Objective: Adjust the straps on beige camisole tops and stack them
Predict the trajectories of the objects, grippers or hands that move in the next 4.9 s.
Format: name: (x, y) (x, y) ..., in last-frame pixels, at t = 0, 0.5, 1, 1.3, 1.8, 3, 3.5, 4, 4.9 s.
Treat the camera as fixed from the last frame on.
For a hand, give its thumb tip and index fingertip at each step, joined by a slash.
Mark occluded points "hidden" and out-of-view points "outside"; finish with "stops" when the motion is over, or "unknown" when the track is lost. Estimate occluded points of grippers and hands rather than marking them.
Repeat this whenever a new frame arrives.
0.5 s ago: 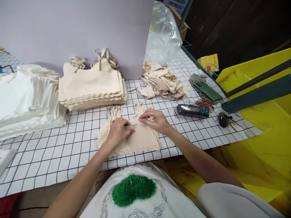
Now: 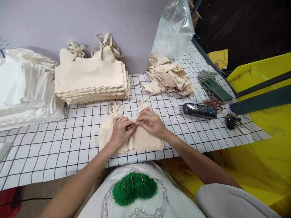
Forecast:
beige camisole top: (131, 134) (129, 133) (128, 133) (128, 133) (132, 134) (137, 173) stops
beige camisole top: hidden hidden hidden hidden hidden (170, 79) (184, 57) outside (140, 129)
left hand: (136, 124)/(135, 127) (136, 125)/(135, 128) (137, 124)/(135, 128) (138, 124)/(135, 130) (135, 127)/(135, 122) (111, 130)/(112, 117) (113, 121)/(113, 108) (168, 116)/(163, 96) (140, 101)/(148, 86)
right hand: (136, 122)/(136, 124) (135, 122)/(135, 125) (138, 122)/(138, 127) (138, 122)/(140, 129) (144, 96)/(143, 98) (176, 75)/(171, 77) outside unknown

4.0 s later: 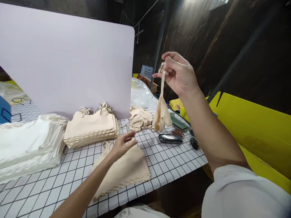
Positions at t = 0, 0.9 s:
beige camisole top: (162, 112) (122, 146)
left hand: (139, 141)/(137, 130) (120, 131)/(125, 126)
right hand: (166, 52)/(159, 61) (126, 145)/(127, 145)

